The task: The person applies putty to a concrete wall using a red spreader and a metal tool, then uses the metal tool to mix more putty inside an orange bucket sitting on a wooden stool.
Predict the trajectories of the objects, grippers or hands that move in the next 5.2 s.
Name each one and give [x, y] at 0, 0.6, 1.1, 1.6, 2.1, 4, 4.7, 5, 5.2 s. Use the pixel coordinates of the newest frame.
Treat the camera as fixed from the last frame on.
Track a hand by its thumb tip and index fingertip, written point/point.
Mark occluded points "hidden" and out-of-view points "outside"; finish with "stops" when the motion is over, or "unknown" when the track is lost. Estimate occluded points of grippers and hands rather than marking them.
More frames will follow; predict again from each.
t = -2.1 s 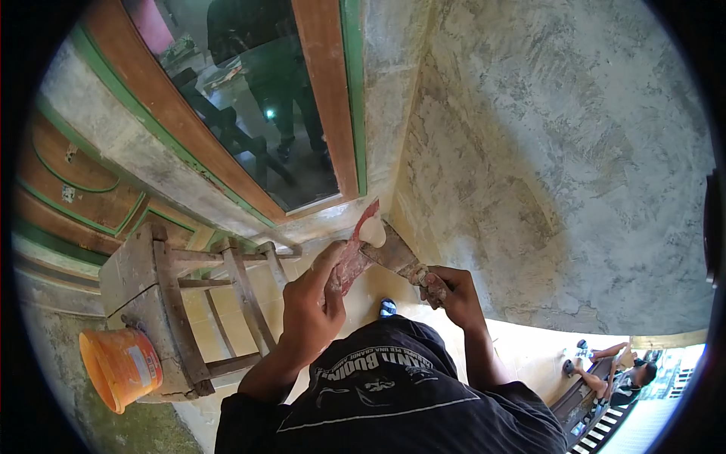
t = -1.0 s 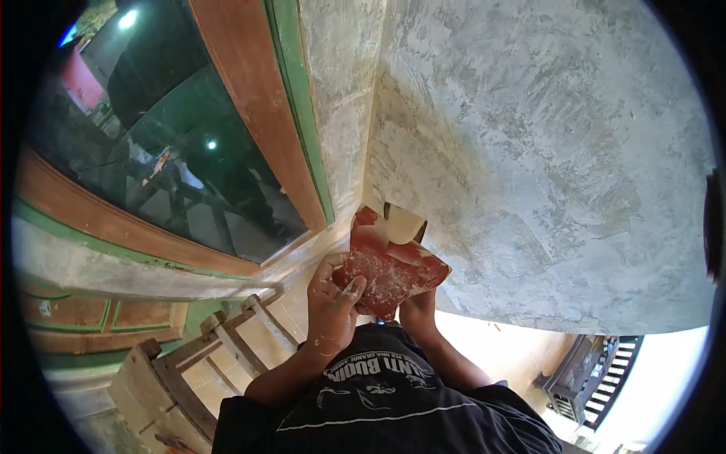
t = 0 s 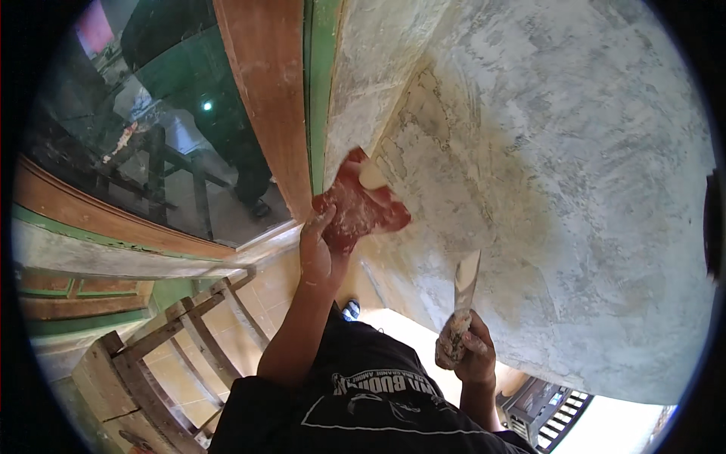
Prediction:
red plastic spreader: [361, 204] [362, 178] [400, 132] [392, 143] [395, 140] [429, 312] [409, 290] [391, 224] [402, 123]
metal putty knife: [463, 302] [466, 309] [473, 330] [479, 339] [487, 343] [475, 275] [452, 263] [467, 293] [487, 301]
left hand: [330, 207]/[335, 191] [354, 193]/[352, 178] [415, 161]/[406, 136] [405, 172]/[396, 151] [408, 171]/[398, 148] [396, 325]/[392, 300] [372, 309]/[361, 272] [353, 225]/[360, 202] [377, 135]/[374, 114]
right hand: [469, 335]/[454, 326] [472, 338]/[455, 326] [475, 353]/[459, 342] [481, 361]/[465, 351] [487, 365]/[471, 356] [474, 332]/[462, 298] [445, 327]/[427, 310] [476, 333]/[448, 317] [489, 331]/[467, 315]

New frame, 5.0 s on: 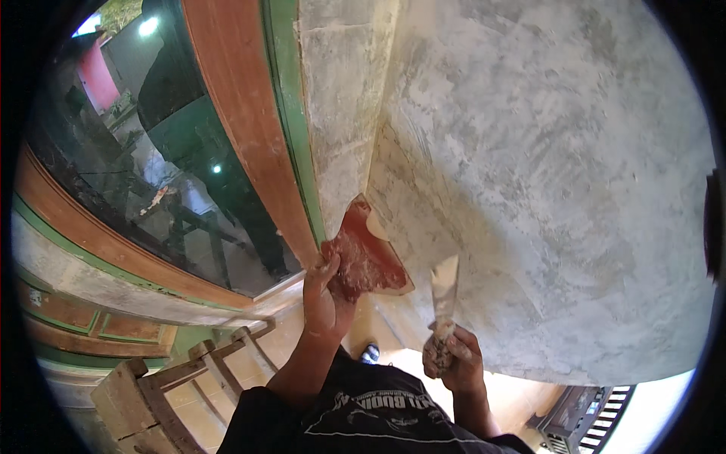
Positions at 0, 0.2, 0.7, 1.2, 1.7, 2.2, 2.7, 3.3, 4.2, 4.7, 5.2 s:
red plastic spreader: [365, 254] [365, 174] [394, 96] [393, 100] [403, 97] [388, 113] [413, 115] [416, 255] [394, 300] [378, 286] [372, 268]
metal putty knife: [444, 306] [469, 313] [495, 308] [495, 308] [497, 317] [496, 320] [502, 327] [476, 307] [445, 284] [433, 262] [416, 264]
left hand: [334, 258]/[339, 241] [346, 186]/[343, 170] [417, 125]/[404, 96] [412, 136]/[397, 110] [430, 121]/[414, 97] [414, 156]/[398, 124] [435, 165]/[421, 131] [372, 276]/[373, 255] [377, 304]/[378, 287] [357, 286]/[356, 271] [349, 268]/[350, 251]
right hand: [456, 339]/[431, 330] [473, 339]/[453, 329] [495, 336]/[478, 322] [496, 334]/[477, 317] [497, 342]/[481, 323] [496, 346]/[479, 325] [502, 354]/[485, 332] [491, 337]/[466, 343] [442, 327]/[425, 311] [407, 303]/[404, 284] [390, 307]/[395, 285]

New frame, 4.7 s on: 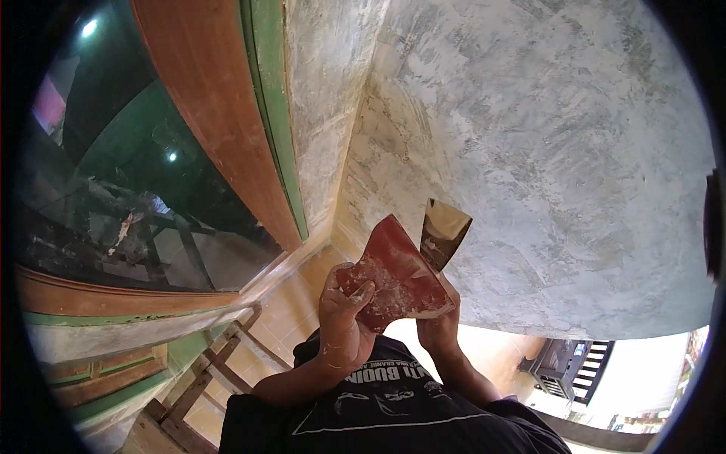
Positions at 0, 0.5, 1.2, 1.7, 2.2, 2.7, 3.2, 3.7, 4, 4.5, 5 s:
red plastic spreader: [392, 278] [387, 262] [364, 238] [368, 221] outside hidden hidden outside outside outside [492, 165]
metal putty knife: [440, 243] [424, 247] [427, 279] [426, 272] [456, 279] [453, 272] [472, 270] [470, 274] [471, 275] [487, 283] [511, 237]
left hand: [371, 282]/[365, 264] [364, 267]/[358, 246] [344, 231]/[344, 217] [340, 209]/[348, 202] outside unknown
right hand: [421, 288]/[412, 267] [405, 295]/[405, 270] [441, 306]/[417, 304] [437, 305]/[411, 290] [465, 311]/[435, 290] [470, 303]/[438, 289] [496, 301]/[461, 297] [482, 303]/[456, 293] [485, 302]/[458, 296] [498, 307]/[473, 303] [526, 274]/[501, 274]

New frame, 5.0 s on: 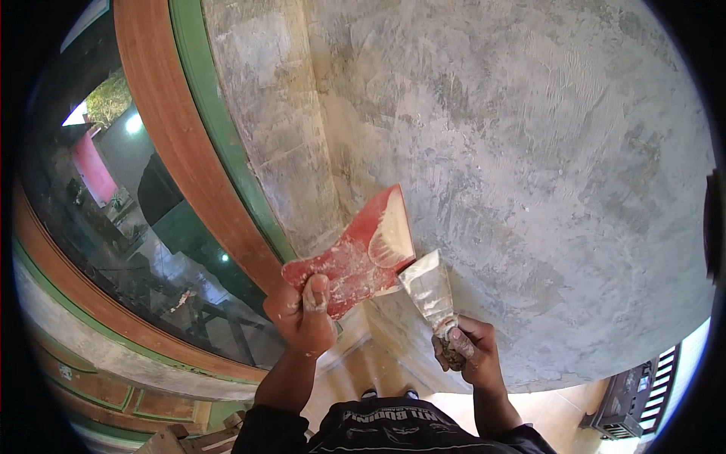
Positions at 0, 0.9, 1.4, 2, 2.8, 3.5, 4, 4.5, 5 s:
red plastic spreader: [357, 255] [366, 306] [283, 139] [292, 14] [296, 1] [300, 9] [358, 24] [435, 110] [321, 225]
metal putty knife: [436, 302] [414, 295] [424, 325] [419, 324] [424, 321] [429, 323] [437, 326] [447, 325] [412, 278]
left hand: [312, 286]/[317, 274] [321, 300]/[339, 289] [247, 144]/[256, 144] [287, 18]/[287, 22] outside [315, 7]/outside [363, 47]/[349, 1] [458, 159]/[457, 102] [276, 252]/[287, 234]
right hand: [453, 330]/[435, 333] [417, 318]/[421, 298] [425, 349]/[422, 332] [423, 349]/[420, 332] [425, 348]/[424, 328] [431, 346]/[428, 330] [440, 348]/[435, 340] [457, 348]/[449, 352] [438, 302]/[421, 312]

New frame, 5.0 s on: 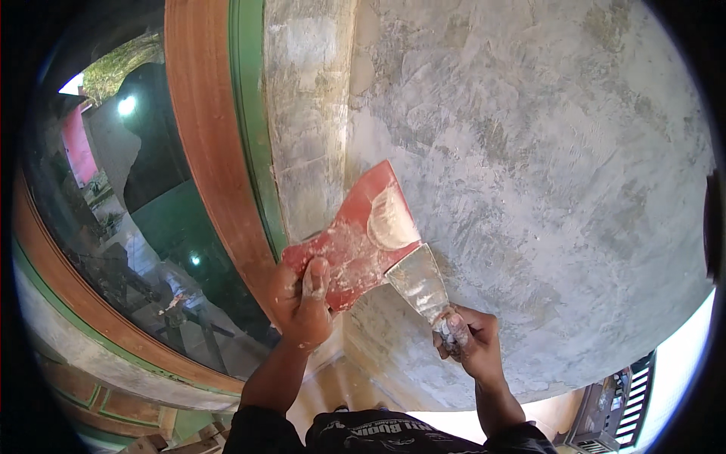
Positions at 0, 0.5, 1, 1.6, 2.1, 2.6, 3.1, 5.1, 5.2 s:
red plastic spreader: [361, 238] [320, 270] [318, 313] [310, 284] [312, 17] [351, 2] outside [430, 24] [379, 2]
metal putty knife: [428, 295] [394, 312] [389, 286] [404, 292] [397, 318] [401, 311] [398, 313] [431, 328] [434, 330]
left hand: [312, 262]/[322, 244] [274, 292]/[281, 275] [271, 309]/[285, 295] [259, 259]/[277, 252] [288, 3]/[283, 17] outside/[326, 7] outside/[362, 11] [454, 47]/[454, 13] [418, 23]/outside
right hand: [453, 316]/[433, 327] [417, 335]/[398, 343] [386, 320]/[387, 303] [409, 319]/[412, 303] [398, 340]/[401, 322] [404, 333]/[407, 316] [402, 333]/[401, 321] [433, 345]/[426, 344] [435, 345]/[429, 342]

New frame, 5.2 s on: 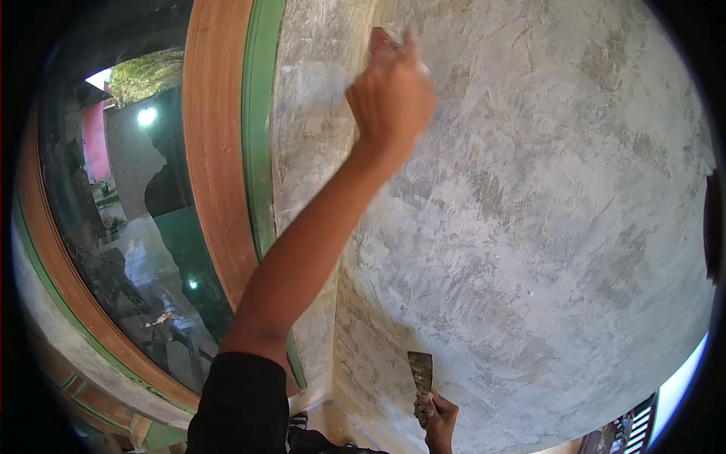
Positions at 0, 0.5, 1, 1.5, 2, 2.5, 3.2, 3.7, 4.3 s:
red plastic spreader: [386, 50] [420, 71] [475, 119] [481, 140] [360, 284] [355, 300] [346, 293] [341, 313] [328, 248]
metal putty knife: [422, 381] [425, 384] [424, 386] [423, 387] [439, 360] [408, 334] [393, 314] [396, 310] [391, 307]
left hand: [421, 73]/[418, 43] [458, 100]/[457, 65] [493, 131]/[494, 101] [486, 173]/[510, 130] [297, 293]/[309, 284] [310, 310]/[312, 296] [300, 300]/[306, 292] [322, 289]/[329, 280] [303, 262]/[302, 247]
right hand: [422, 397]/[417, 393] [425, 400]/[419, 397] [426, 401]/[421, 398] [428, 401]/[419, 403] [449, 382]/[432, 380] [421, 356]/[404, 359] [407, 336]/[385, 345] [400, 339]/[410, 317] [401, 330]/[392, 333]

